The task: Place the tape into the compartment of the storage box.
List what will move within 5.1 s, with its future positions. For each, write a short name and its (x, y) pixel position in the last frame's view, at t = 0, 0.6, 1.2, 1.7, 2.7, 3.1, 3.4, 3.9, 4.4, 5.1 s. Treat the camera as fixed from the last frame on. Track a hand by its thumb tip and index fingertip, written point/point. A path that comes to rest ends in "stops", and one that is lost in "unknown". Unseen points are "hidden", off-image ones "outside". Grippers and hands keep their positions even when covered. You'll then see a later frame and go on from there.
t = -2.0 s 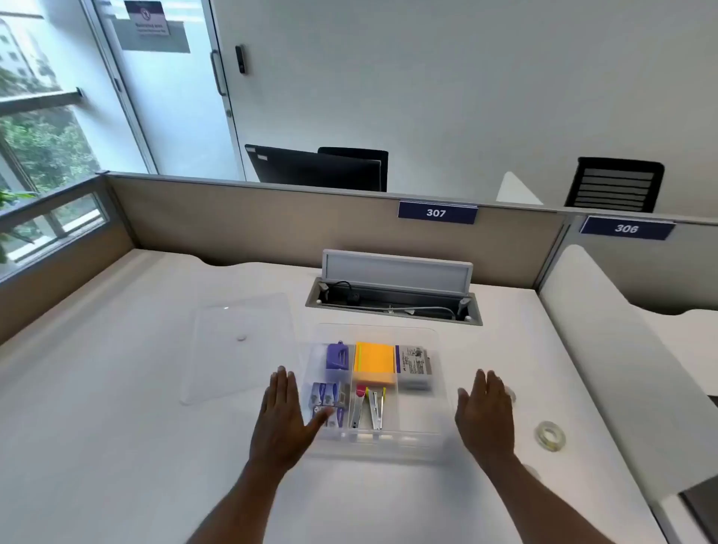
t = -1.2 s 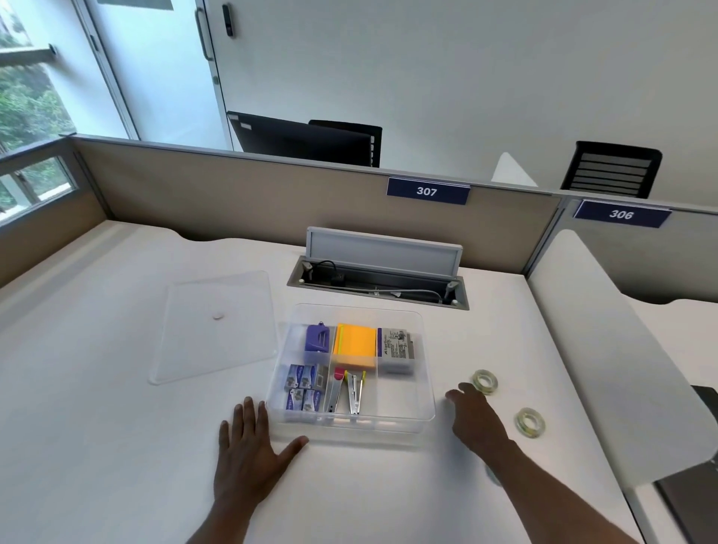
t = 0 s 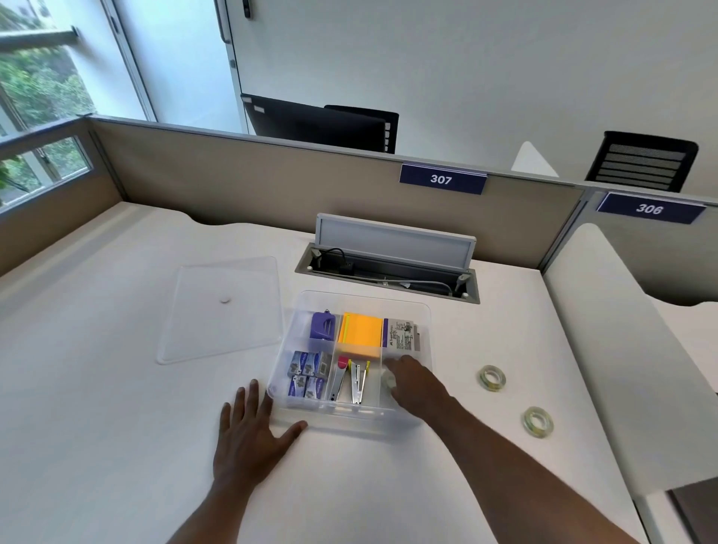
clear tape roll: (491, 378) (474, 366) (460, 357) (401, 371) (411, 382) stops
clear tape roll: (537, 422) (537, 422) (537, 422) (537, 422) (537, 422) (471, 382) (426, 355) (399, 376) (392, 401) (392, 401)
clear tape roll: (503, 469) (503, 469) (503, 469) (503, 469) (503, 469) (503, 469) (503, 469) (503, 469) (503, 469) (446, 414)
right hand: (393, 381)/(386, 361) (475, 383)/(483, 364) (465, 369)/(464, 355) (403, 380)/(391, 359) (502, 399)/(523, 389) (496, 390)/(492, 390) (426, 366)/(416, 345) (402, 380)/(391, 370) (478, 405)/(477, 397) (495, 448)/(483, 438)

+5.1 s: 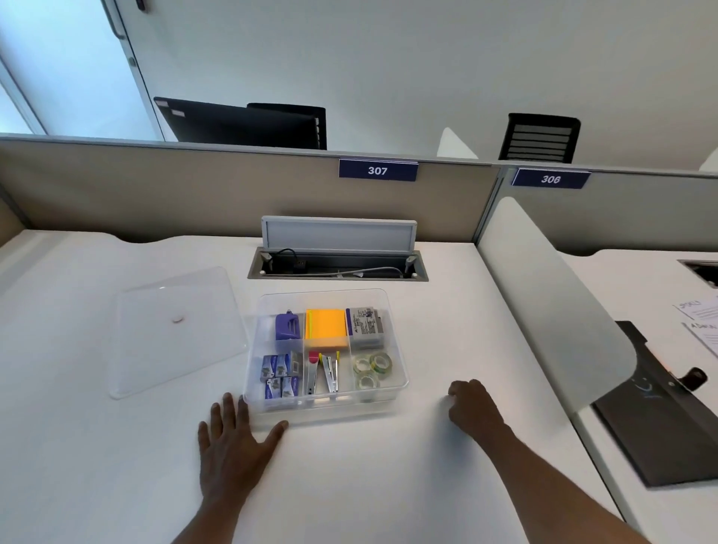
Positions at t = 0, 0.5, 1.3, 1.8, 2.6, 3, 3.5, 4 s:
clear tape roll: (421, 383) (386, 358) (358, 362) hidden hidden hidden hidden hidden
right hand: (461, 402)/(450, 396) (389, 367)/(381, 349) (370, 360)/(360, 352) (367, 364)/(363, 363) (369, 361)/(362, 359) (368, 371)/(361, 369) (376, 356)/(374, 358) (375, 356)/(375, 354)

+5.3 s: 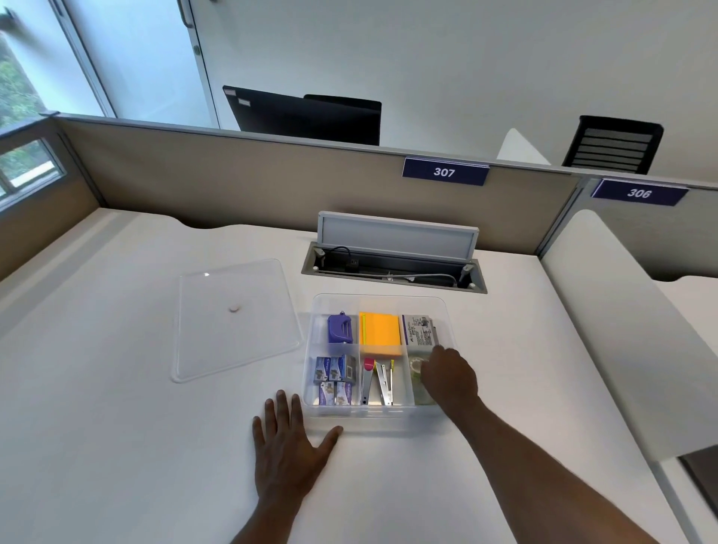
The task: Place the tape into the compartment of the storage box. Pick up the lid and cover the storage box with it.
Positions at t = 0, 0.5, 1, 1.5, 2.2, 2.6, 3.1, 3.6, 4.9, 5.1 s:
left hand: (336, 427)/(293, 399) (336, 427)/(293, 399) (336, 428)/(293, 401) (336, 427)/(293, 399) (336, 428)/(293, 400) (336, 428)/(293, 400) (336, 429)/(293, 402) (294, 410)/(278, 391) (198, 360)/(176, 366) (200, 359)/(181, 369)
right hand: (429, 362)/(435, 360) (433, 389)/(434, 379) (416, 393)/(426, 378) (414, 399)/(428, 382) (417, 397)/(428, 388) (422, 395)/(428, 389) (430, 388)/(435, 381) (423, 346)/(419, 343) (263, 332)/(283, 326) (261, 339)/(285, 328)

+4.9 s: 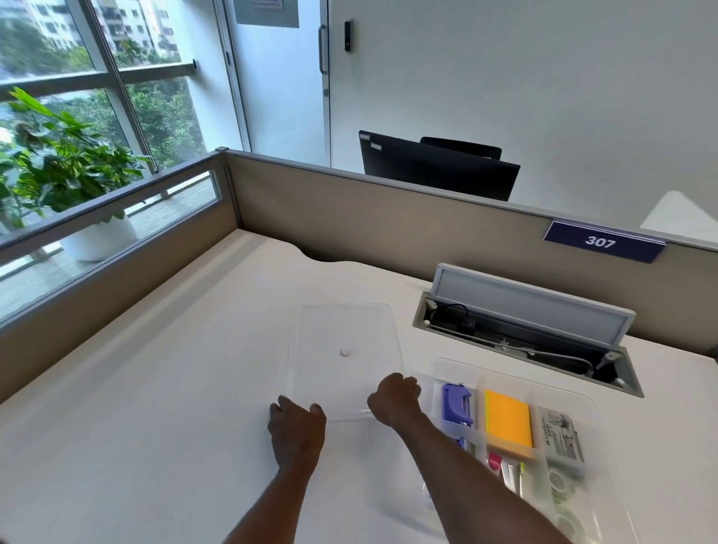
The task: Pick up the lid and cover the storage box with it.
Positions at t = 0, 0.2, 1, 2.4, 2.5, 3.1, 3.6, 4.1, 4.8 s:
clear plastic lid: (346, 360) (345, 359) (347, 321) (529, 422) (527, 430) (516, 447) (514, 453) stops
left hand: (312, 409)/(290, 408) (313, 407)/(293, 411) (330, 337)/(324, 330) (446, 391)/(442, 404) (450, 404)/(441, 416) (429, 420)/(425, 420) (421, 427)/(428, 436) (426, 426)/(420, 408) (434, 413)/(436, 434)
right hand: (380, 394)/(397, 388) (375, 399)/(397, 390) (407, 372)/(408, 365) (624, 439)/(621, 431) (615, 438)/(613, 437) (618, 459)/(613, 444) (609, 498)/(614, 470) (617, 474)/(619, 450) (627, 467)/(626, 503)

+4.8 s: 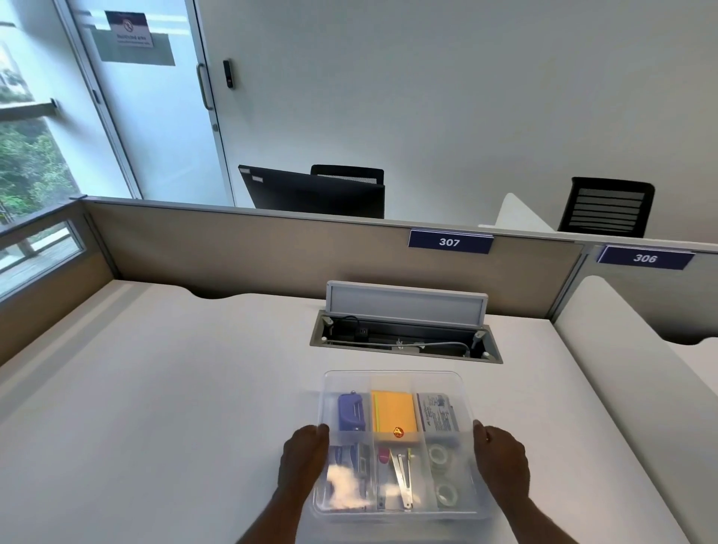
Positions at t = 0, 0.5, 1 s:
left hand: (321, 423)/(326, 443) (322, 383)/(321, 382) (325, 379)/(327, 380)
right hand: (481, 425)/(482, 455) (463, 377)/(461, 370) (462, 384)/(457, 375)

